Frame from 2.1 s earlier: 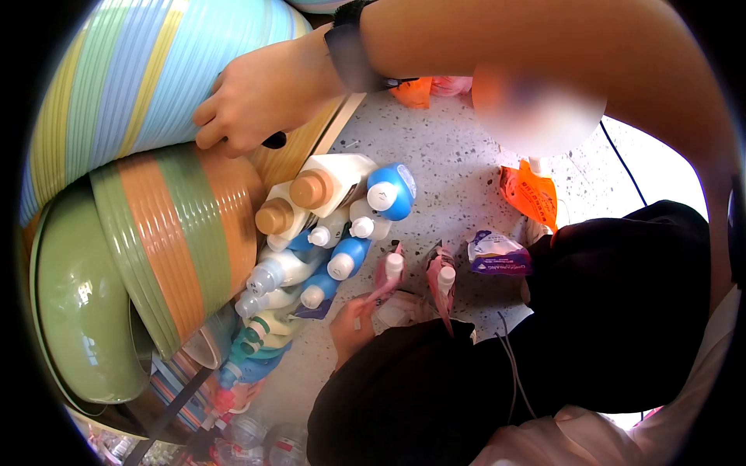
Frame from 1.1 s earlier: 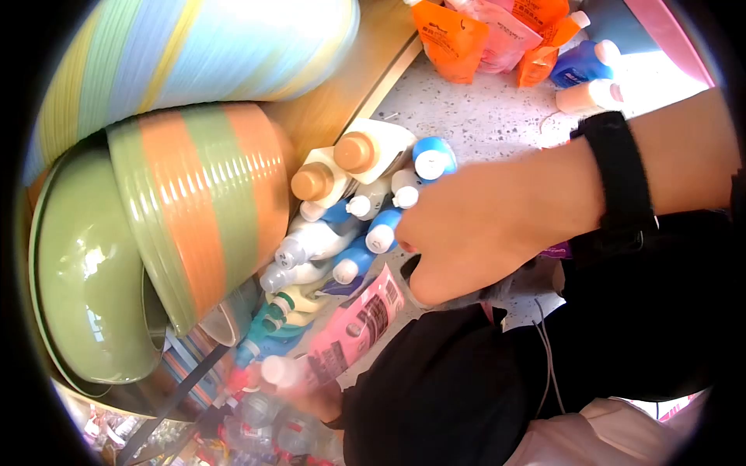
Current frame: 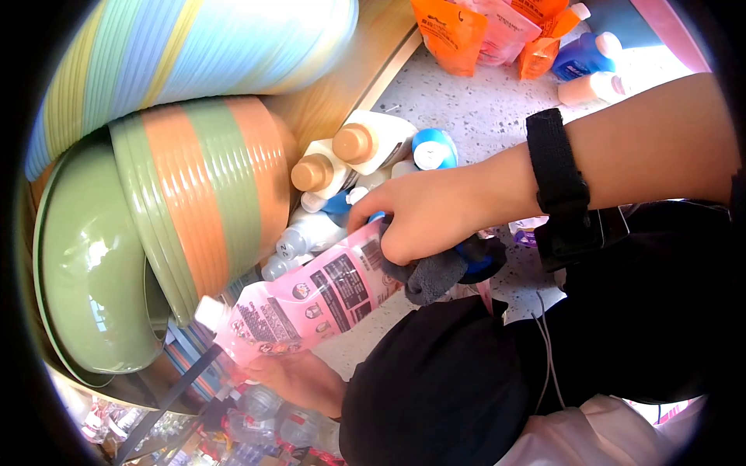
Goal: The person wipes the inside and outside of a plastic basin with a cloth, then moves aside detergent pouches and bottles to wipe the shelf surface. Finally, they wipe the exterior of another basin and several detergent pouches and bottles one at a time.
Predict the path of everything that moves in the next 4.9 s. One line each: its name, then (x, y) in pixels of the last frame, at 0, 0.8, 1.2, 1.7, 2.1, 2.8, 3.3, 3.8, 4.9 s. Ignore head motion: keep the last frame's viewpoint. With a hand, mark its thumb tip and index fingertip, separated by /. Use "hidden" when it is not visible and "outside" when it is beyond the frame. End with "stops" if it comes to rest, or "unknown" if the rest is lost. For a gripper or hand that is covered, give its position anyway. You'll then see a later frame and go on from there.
pink detergent pouch with white cap: (312, 297) (328, 315) (358, 291) (409, 270) (416, 258) (428, 247) (437, 252) stops
dark grey and blue cloth: (443, 268) (445, 280) (460, 242) (470, 243) (472, 233) (481, 178) (482, 183) (509, 162) (355, 55)
left hand: (248, 361)/(230, 334) (265, 353)/(258, 336) (300, 341)/(295, 326) (367, 306)/(358, 305) (382, 288)/(381, 290) (408, 262)/(405, 260) (424, 277)/(416, 263) (399, 287)/(395, 255) (352, 456)/(378, 437)
right hand: (404, 258)/(364, 236) (420, 250)/(415, 243) (440, 237)/(437, 223) (439, 231)/(449, 225) (463, 221)/(470, 214) (463, 152)/(469, 156) (462, 160)/(471, 161) (470, 146)/(483, 147) (366, 53)/(345, 44)

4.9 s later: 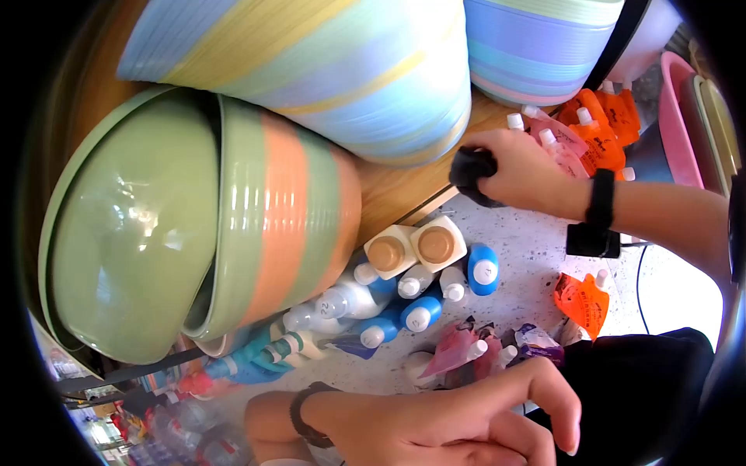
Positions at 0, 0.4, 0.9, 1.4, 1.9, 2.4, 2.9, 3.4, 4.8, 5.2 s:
dark grey and blue cloth: (472, 172) (404, 187) (362, 171) (379, 186) (361, 175) (356, 168) (357, 176) (379, 185) (409, 186) (414, 185)
left hand: (520, 464)/(555, 436) (501, 445)/(534, 430) (414, 363)/(423, 363) outside outside (353, 367)/(344, 323) (437, 291)/(436, 244) (442, 266)/(429, 217) (395, 168)/(403, 163) (387, 164)/(396, 153)
right hand: (483, 176)/(466, 158) (428, 208)/(412, 202) (386, 197)/(379, 183) (408, 196)/(391, 179) (392, 185)/(370, 168) (367, 190)/(353, 173) (367, 193)/(352, 180) (406, 205)/(394, 191) (427, 201)/(413, 194) (430, 201)/(419, 194)

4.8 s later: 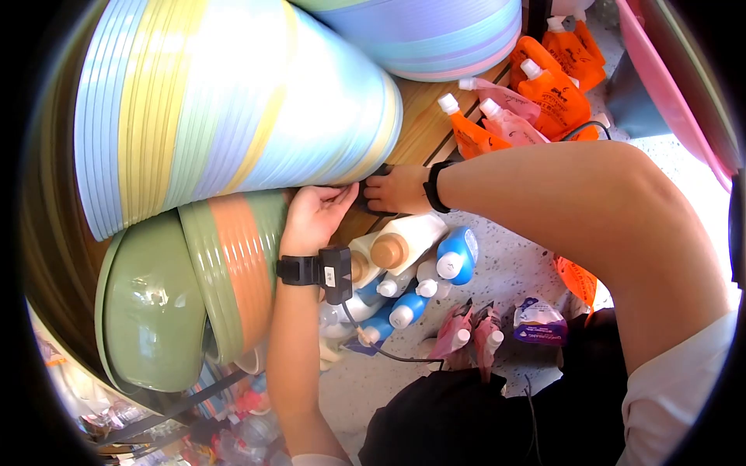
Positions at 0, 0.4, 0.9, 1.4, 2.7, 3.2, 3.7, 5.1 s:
dark grey and blue cloth: (368, 195) (372, 193) (380, 188) (399, 170) hidden (427, 107) (413, 154) (406, 156)
left hand: (343, 187)/(352, 179) (335, 185)/(342, 172) (317, 218)/(334, 198) (313, 298)/(337, 274) (355, 301)/(376, 280) (373, 311)/(394, 285) (378, 307)/(397, 283) (389, 257)/(416, 264)
right hand: (389, 204)/(375, 200) (391, 204)/(381, 199) (407, 196)/(388, 200) (424, 180)/(409, 176) (414, 101)/(415, 97) (434, 139)/(419, 118) (425, 173)/(408, 165) (410, 178)/(398, 178)

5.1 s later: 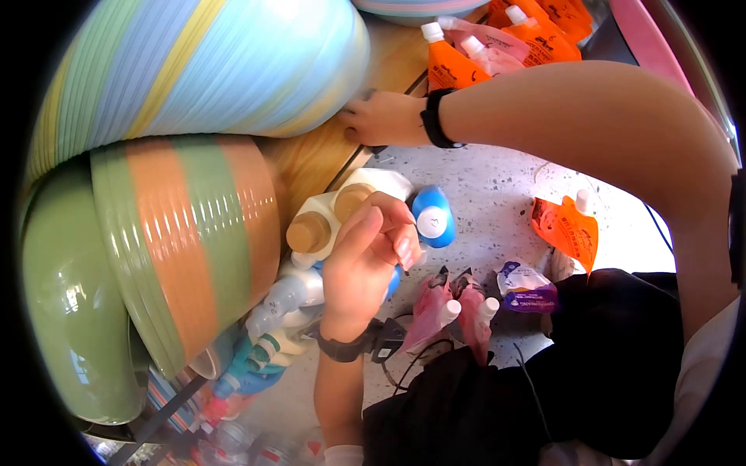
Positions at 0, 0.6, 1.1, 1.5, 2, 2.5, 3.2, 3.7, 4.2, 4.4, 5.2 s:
dark grey and blue cloth: (368, 103) (350, 107) (365, 132) (349, 137) (368, 151) (380, 88) (382, 139) (331, 164) (328, 166) (315, 170) (311, 167)
left hand: (364, 206)/(401, 216) (352, 203)/(392, 215) (348, 206)/(387, 218) (349, 203)/(389, 217) (353, 203)/(392, 218) (353, 199)/(393, 216) (359, 203)/(396, 217) (359, 198)/(395, 212) stops
right hand: (373, 128)/(358, 128) (362, 130)/(359, 126) (372, 126)/(362, 119) (354, 148)/(340, 146) (368, 138)/(354, 127) (391, 115)/(378, 111) (384, 123)/(377, 118) (348, 158)/(324, 167) (343, 153)/(307, 163) (331, 159)/(294, 168) (347, 174)/(308, 177)

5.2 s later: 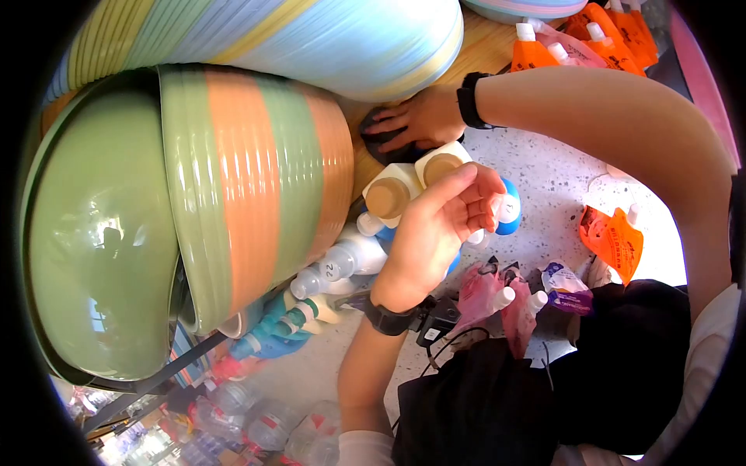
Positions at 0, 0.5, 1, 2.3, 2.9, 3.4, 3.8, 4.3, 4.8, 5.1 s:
dark grey and blue cloth: (386, 136) (388, 140) (423, 129) (447, 115) (445, 121) (463, 108) (435, 133) (482, 141) (460, 63) (440, 29)
right hand: (421, 150)/(381, 146) (426, 143)/(394, 163) (460, 123)/(427, 145) (472, 128)/(460, 127) (475, 113)/(449, 107) (475, 100)/(471, 97) (464, 117)/(434, 111) (472, 121)/(475, 114) (464, 38)/(469, 25) (440, 17)/outside

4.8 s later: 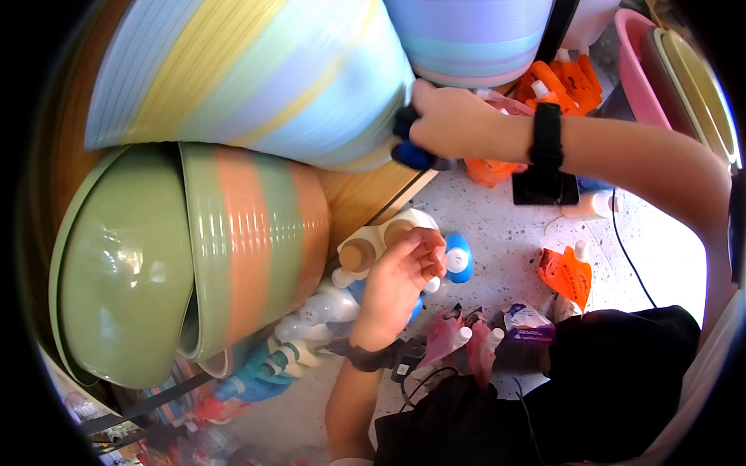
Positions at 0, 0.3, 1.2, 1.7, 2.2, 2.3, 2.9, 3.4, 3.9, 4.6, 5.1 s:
dark grey and blue cloth: (411, 142) (394, 117) (408, 153) (415, 136) (386, 169) (381, 171) (349, 160) (368, 153) (358, 164) (348, 169) (381, 157)
left hand: (410, 234)/(431, 241) (412, 233)/(434, 241) (410, 232)/(428, 239) (409, 230)/(423, 235) (406, 231)/(419, 236) (406, 230)/(419, 235) (403, 230)/(418, 235) (404, 229)/(420, 234) (403, 229)/(419, 234) stops
right hand: (413, 123)/(421, 107) (392, 109)/(413, 86) (410, 144)/(421, 124) (414, 128)/(425, 116) (375, 160)/(377, 141) (372, 163)/(373, 148) (374, 168)/(374, 161) (389, 165)/(388, 158) (383, 176)/(385, 170) (374, 179)/(369, 170) (401, 174)/(395, 166)

